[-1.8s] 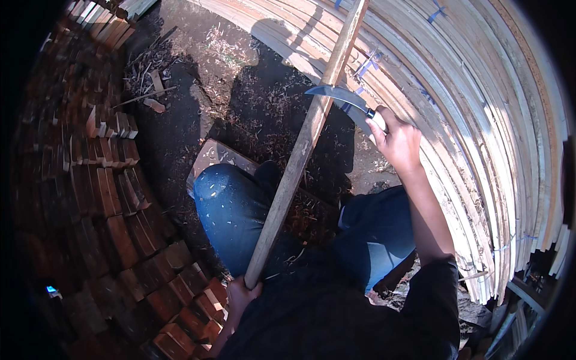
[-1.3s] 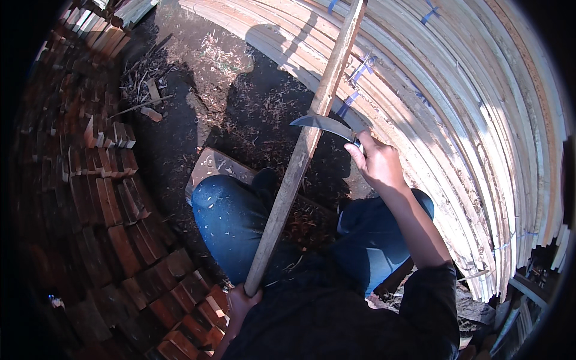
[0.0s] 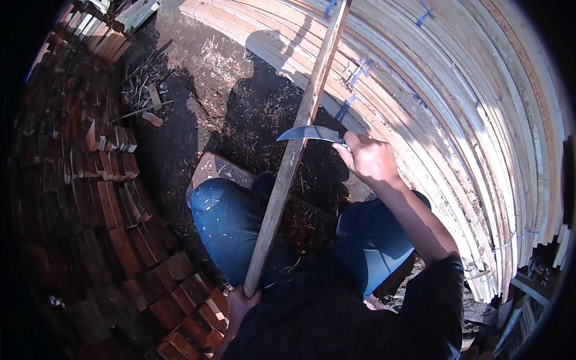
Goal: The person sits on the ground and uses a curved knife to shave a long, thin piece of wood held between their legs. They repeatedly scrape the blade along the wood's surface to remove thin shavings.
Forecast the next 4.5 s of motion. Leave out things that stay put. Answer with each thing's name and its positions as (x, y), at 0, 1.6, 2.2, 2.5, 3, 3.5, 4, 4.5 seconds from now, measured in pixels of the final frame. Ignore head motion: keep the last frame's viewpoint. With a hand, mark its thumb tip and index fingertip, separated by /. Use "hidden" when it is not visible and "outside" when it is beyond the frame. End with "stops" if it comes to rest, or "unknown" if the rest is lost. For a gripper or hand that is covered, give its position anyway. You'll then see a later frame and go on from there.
long wooden stick: (297, 144) (289, 152) (290, 150) (292, 149) (306, 144) (314, 141) (307, 141) (307, 137)
curved knife with wooden handle: (325, 134) (322, 136) (314, 137) (318, 131) (378, 86) (353, 116) (331, 153) (332, 144)
right hand: (341, 136)/(359, 136) (340, 132)/(357, 134) (331, 129)/(352, 130) (344, 108)/(364, 115) (382, 94)/(392, 109) (360, 135)/(374, 148) (341, 162)/(361, 166) (338, 155)/(359, 158)

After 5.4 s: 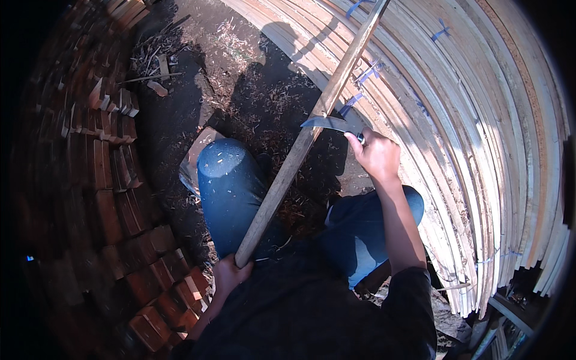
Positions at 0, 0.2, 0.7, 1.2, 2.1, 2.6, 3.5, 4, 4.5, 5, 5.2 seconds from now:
long wooden stick: (313, 126) (309, 126) (312, 125) (307, 128) (314, 125) (320, 114) (317, 135) (314, 136) (311, 141) stops
curved knife with wooden handle: (341, 125) (314, 157) (332, 115) (308, 142) (359, 92) (342, 125) (340, 147) (317, 180) (335, 153) (346, 149) (346, 149)
right hand: (339, 144)/(361, 150) (324, 157)/(347, 159) (333, 127)/(356, 132) (320, 139)/(343, 142) (364, 105)/(380, 116) (347, 155)/(352, 143) (354, 162)/(346, 152) (343, 172)/(338, 165) (362, 160)/(358, 161) (376, 155)/(369, 156) (372, 158)/(366, 158)

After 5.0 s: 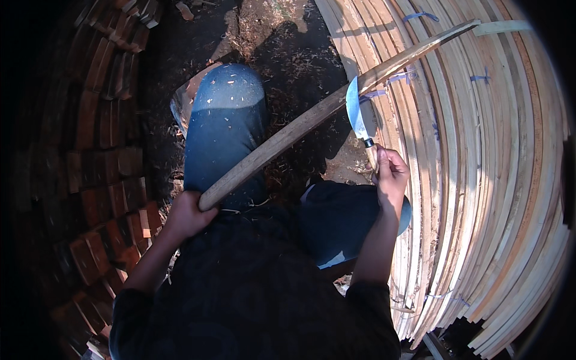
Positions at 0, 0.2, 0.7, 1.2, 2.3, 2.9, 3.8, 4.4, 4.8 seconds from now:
long wooden stick: (325, 109) (325, 108) (322, 109) (322, 110) (316, 115) (315, 115) (308, 118) stops
curved knife with wooden handle: (362, 131) (362, 131) (369, 124) (390, 119) (351, 133) (392, 125) (352, 135) (352, 134) (369, 125)
right hand: (389, 150)/(381, 148) (384, 151)/(377, 149) (393, 146)/(385, 143) (395, 142)/(387, 143) (370, 153)/(366, 151) (391, 153)/(385, 151) (373, 152)/(368, 154) (372, 153)/(370, 152) (377, 150)/(372, 151)

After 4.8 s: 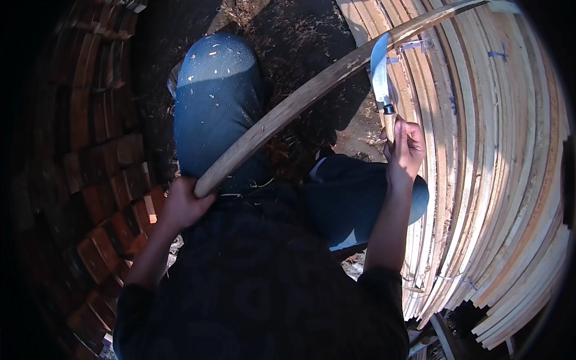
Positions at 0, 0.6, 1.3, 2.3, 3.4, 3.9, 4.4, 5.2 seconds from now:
long wooden stick: (316, 87) (311, 90) (311, 91) (309, 91) (309, 91) stops
curved knife with wooden handle: (383, 95) (342, 120) (378, 95) (356, 109) (390, 104) (391, 99) (333, 126) (371, 104)
right hand: (392, 123)/(387, 125) (382, 127)/(377, 130) (380, 126)/(376, 125) (371, 134)/(374, 126) (387, 138)/(391, 127) (392, 129)/(395, 120) (366, 141)/(369, 126) (382, 135)/(386, 126)

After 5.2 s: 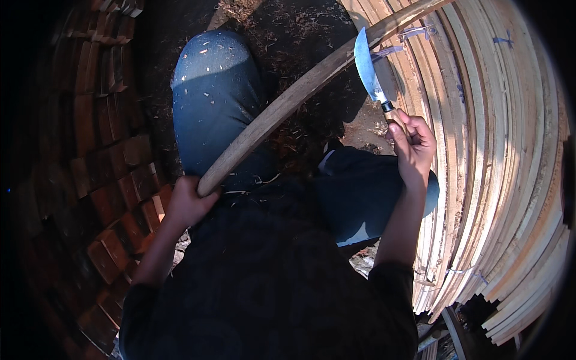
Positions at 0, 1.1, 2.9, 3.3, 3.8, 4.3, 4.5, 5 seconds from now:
long wooden stick: (310, 83) (319, 80) (318, 81) (321, 83) (317, 83) (303, 77) stops
curved knife with wooden handle: (378, 94) (364, 104) (359, 101) (389, 93) (356, 100) (351, 94) (323, 117) (353, 87)
left hand: (218, 191)/(207, 190) (219, 192)/(207, 190) (220, 191)/(209, 190) (220, 190)/(209, 189) (220, 192)/(210, 190) (210, 189)/(200, 187) (210, 182)/(200, 181) (215, 178)/(202, 178)
right hand: (390, 126)/(395, 116) (375, 137)/(382, 120) (376, 134)/(382, 118) (378, 136)/(383, 117) (368, 138)/(371, 121) (373, 126)/(378, 110) (359, 132)/(362, 115) (366, 123)/(370, 106)

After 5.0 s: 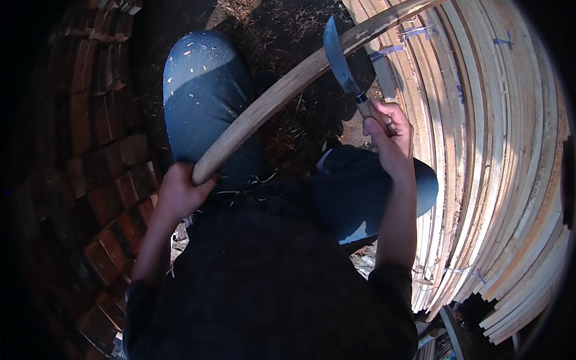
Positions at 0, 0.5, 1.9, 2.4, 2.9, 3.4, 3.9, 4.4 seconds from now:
long wooden stick: (298, 78) (299, 78) (310, 70) stops
curved knife with wooden handle: (352, 86) (374, 74) (331, 123) (350, 100) (364, 91) (355, 92) (362, 90) (368, 88)
right hand: (364, 122)/(368, 105) (366, 119)/(370, 101) (369, 137)/(374, 115) (373, 134)/(378, 116) (381, 126)/(389, 110) (378, 126)/(380, 110) (381, 124)/(388, 106) (377, 126)/(383, 108)

